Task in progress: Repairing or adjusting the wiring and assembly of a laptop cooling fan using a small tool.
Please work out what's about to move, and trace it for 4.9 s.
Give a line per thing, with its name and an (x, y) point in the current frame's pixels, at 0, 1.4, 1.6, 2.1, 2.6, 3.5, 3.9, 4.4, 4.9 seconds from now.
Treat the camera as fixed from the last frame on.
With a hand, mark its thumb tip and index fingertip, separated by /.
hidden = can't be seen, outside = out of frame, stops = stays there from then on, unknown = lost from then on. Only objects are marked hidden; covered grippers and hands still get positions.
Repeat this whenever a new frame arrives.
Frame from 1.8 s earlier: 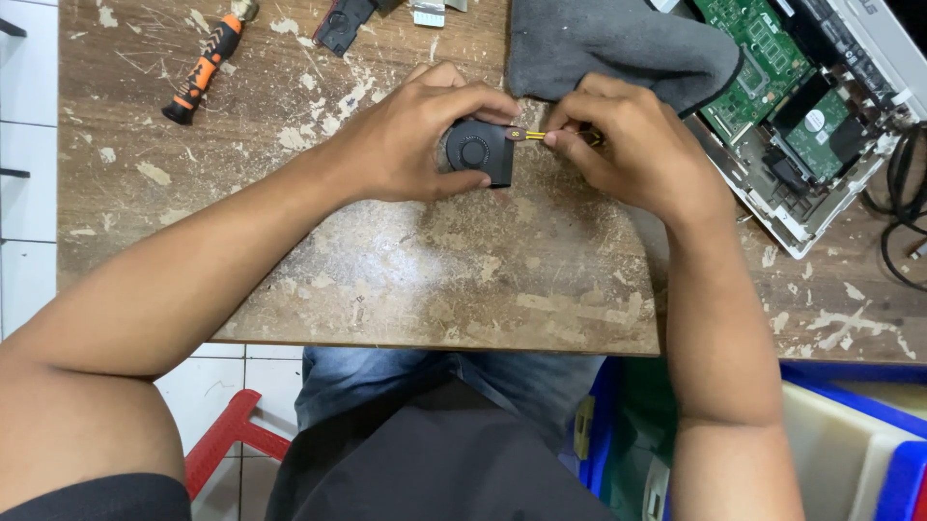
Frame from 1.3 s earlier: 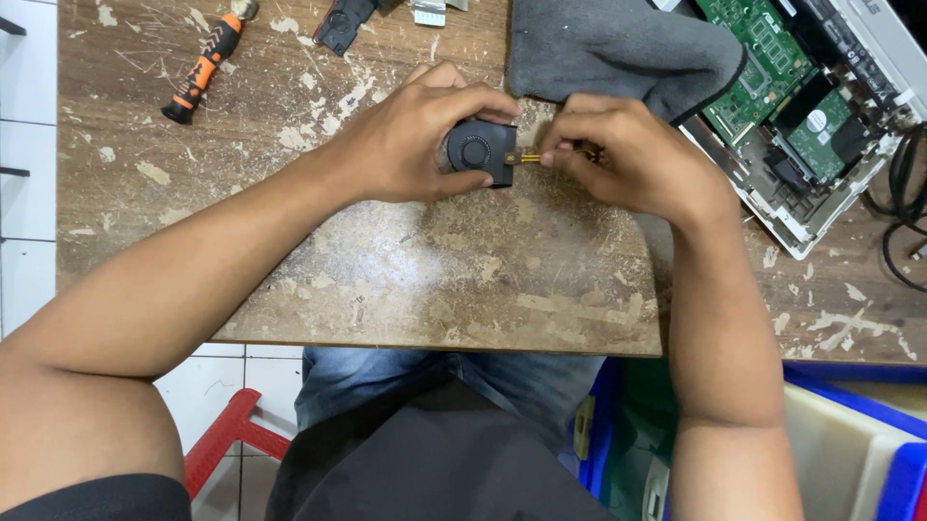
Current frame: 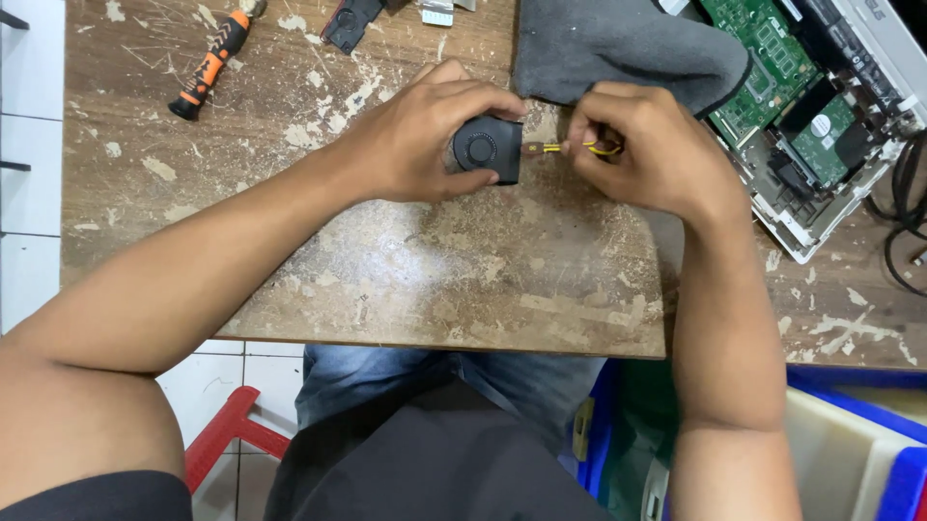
black laptop cooling fan: (488, 149) (488, 150) (487, 151) (488, 152) (488, 149) (488, 150) (488, 149) (494, 141) (511, 139)
small yellow-handled brush: (597, 148) (581, 170) (581, 170) (583, 173) (571, 170) (567, 174) (569, 168) (573, 168) (582, 172)
left hand: (488, 186)/(520, 115) (495, 186)/(518, 120) (490, 188)/(515, 127) (485, 185)/(511, 127) (485, 182)/(511, 132) (486, 183)/(508, 136) (488, 192)/(505, 143) (496, 186)/(521, 116) (518, 173)/(539, 112)
right hand: (577, 151)/(576, 153) (553, 180)/(549, 182) (553, 179)/(551, 182) (555, 182)/(558, 186) (536, 184)/(544, 182) (531, 195)/(557, 180) (534, 184)/(556, 168) (541, 184)/(562, 180) (551, 191)/(583, 180)

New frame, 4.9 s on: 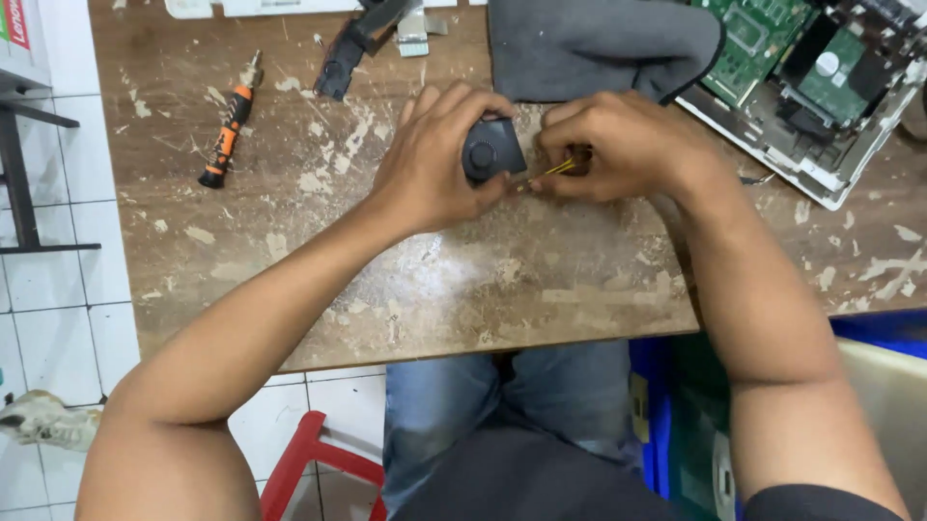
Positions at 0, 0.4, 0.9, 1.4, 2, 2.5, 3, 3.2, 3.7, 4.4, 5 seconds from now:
black laptop cooling fan: (492, 149) (488, 154) (490, 156) (490, 152) (495, 139) (500, 145) (502, 155) (501, 164) (501, 166) (484, 157) (485, 156)
small yellow-handled brush: (569, 164) (573, 166) (572, 160) (574, 161) (596, 147) (615, 133) (610, 134) (606, 134) (603, 138) (588, 145) (586, 147)
left hand: (507, 178)/(511, 119) (506, 188)/(500, 119) (499, 185)/(495, 121) (505, 178)/(481, 99) (493, 151)/(465, 79) (489, 158)/(480, 85) (492, 176)/(489, 105) (491, 180)/(491, 115) (495, 179)/(491, 121) (492, 172)/(485, 123) (489, 177)/(481, 123)
right hand: (544, 187)/(571, 170) (549, 187)/(587, 174) (546, 179)/(579, 168) (545, 186)/(578, 158) (498, 155)/(505, 131) (491, 149)/(495, 144) (492, 159)/(494, 153) (491, 168)/(494, 159) (490, 172)/(494, 162) (489, 170)/(494, 162) (500, 180)/(502, 166)

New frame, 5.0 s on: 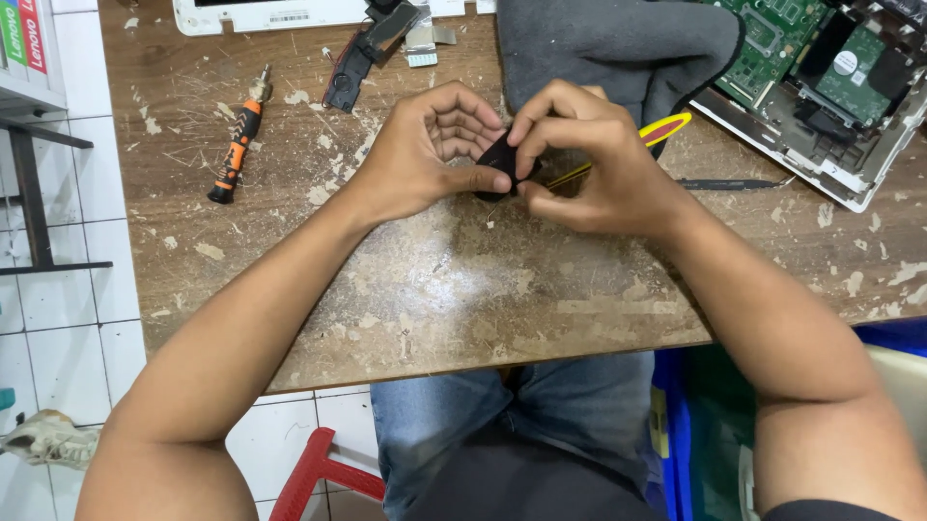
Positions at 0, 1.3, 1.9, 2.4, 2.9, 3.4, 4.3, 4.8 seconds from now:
black laptop cooling fan: (503, 165) (484, 167) (485, 169) (484, 173) stops
small yellow-handled brush: (610, 156) (611, 156) (623, 148) (637, 140) stops
left hand: (506, 186)/(497, 130) (504, 176)/(501, 124) (507, 176)/(499, 111) (507, 181)/(502, 111) (506, 187)/(505, 113) (503, 181)/(507, 118) (504, 183)/(506, 120) (504, 181)/(505, 105)
right hand: (518, 190)/(521, 175) (526, 165)/(519, 137) (516, 158)/(525, 156) (517, 162)/(527, 166) (514, 159)/(532, 169) (513, 160)/(539, 166) (507, 165)/(522, 159) (507, 158)/(546, 175)

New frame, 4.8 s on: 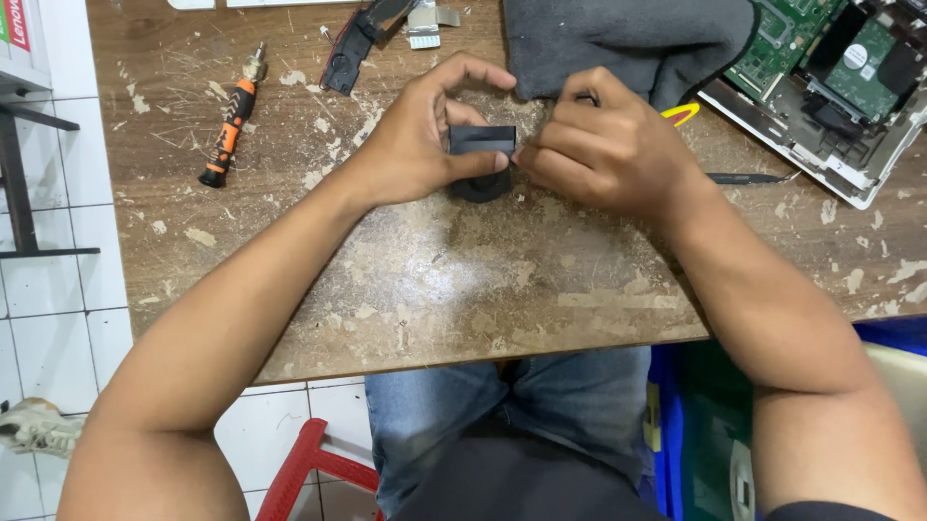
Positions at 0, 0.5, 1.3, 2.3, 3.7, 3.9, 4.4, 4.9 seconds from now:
small yellow-handled brush: (646, 127) (638, 133) (645, 132) (601, 148) (568, 147) (559, 141) (568, 142) (552, 139)
left hand: (509, 168)/(511, 88) (510, 169)/(512, 88) (512, 172)/(514, 91) (507, 169)/(513, 92) (509, 178)/(512, 102) (511, 179)/(511, 100) (510, 180)/(512, 101) (514, 188)/(515, 105)
right hand: (513, 145)/(552, 163) (514, 150)/(542, 174) (515, 157)/(543, 164) (570, 175)/(557, 161) (546, 141)/(545, 144) (541, 136)/(545, 140) (541, 132)/(546, 138) (538, 141)/(530, 132)

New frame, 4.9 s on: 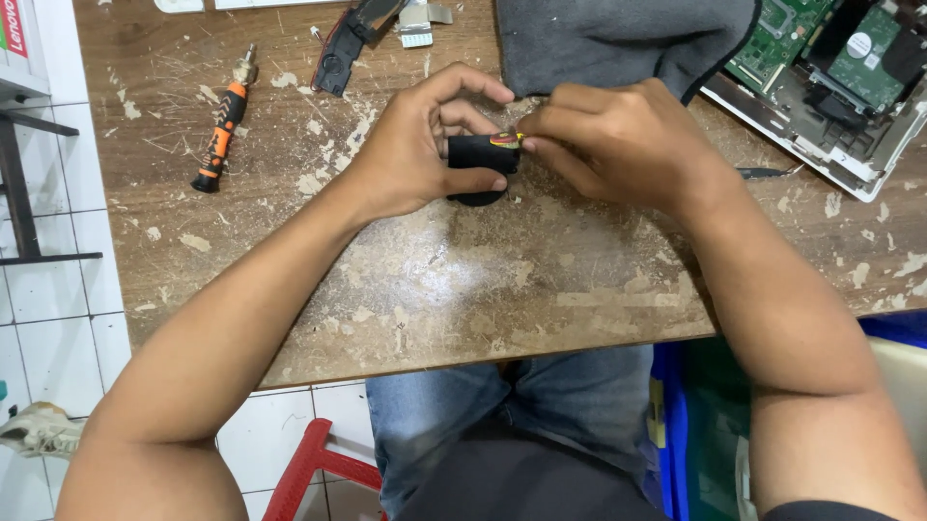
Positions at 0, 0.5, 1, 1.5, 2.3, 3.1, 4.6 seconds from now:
black laptop cooling fan: (481, 165) (485, 162) (489, 170) (485, 158) (483, 155) (485, 153) (492, 143)
small yellow-handled brush: (547, 137) (550, 147) (554, 164) (548, 151) (534, 156) (537, 152) (570, 107)
left hand: (509, 189)/(508, 104) (508, 182)/(508, 104) (504, 191)/(522, 132) (512, 175)/(515, 113) (506, 176)/(511, 96) (508, 180)/(512, 95) (513, 175)/(508, 81)
right hand: (533, 140)/(524, 131) (551, 144)/(542, 144) (563, 158)/(561, 170) (548, 143)/(550, 143) (574, 150)/(519, 152) (586, 156)/(517, 143) (587, 102)/(556, 92)

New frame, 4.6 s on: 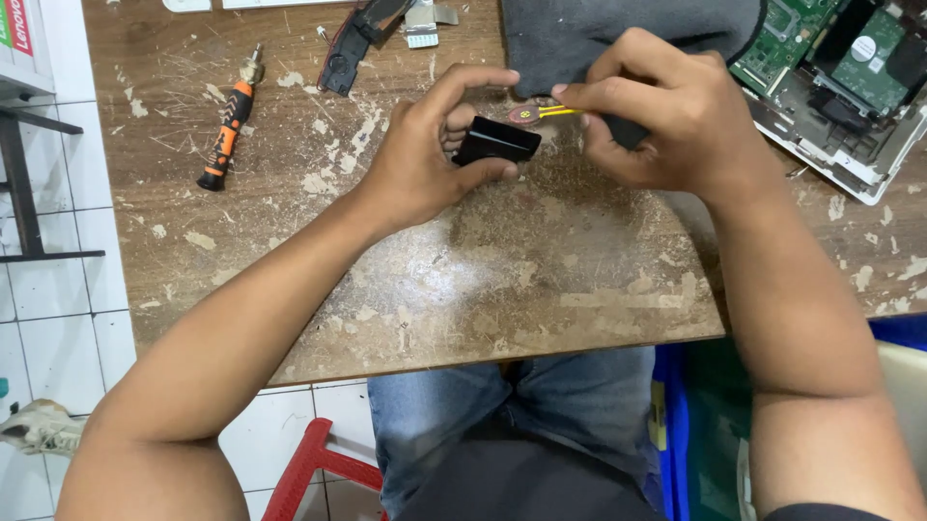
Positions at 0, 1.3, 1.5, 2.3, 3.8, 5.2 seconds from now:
black laptop cooling fan: (497, 143) (483, 146) (483, 144) (497, 143) (498, 126) (498, 116)
small yellow-handled brush: (575, 109) (570, 117) (582, 104) (572, 116) (584, 120) (568, 176)
left hand: (518, 176)/(514, 82) (510, 151)/(512, 88) (514, 153)/(510, 86) (507, 137)/(511, 71) (473, 135)/(498, 72) (514, 173)/(519, 89)
right hand: (592, 103)/(562, 94) (562, 117)/(549, 106) (567, 109)/(555, 92) (560, 116)/(570, 117) (571, 119)/(579, 124) (534, 137)/(509, 110)

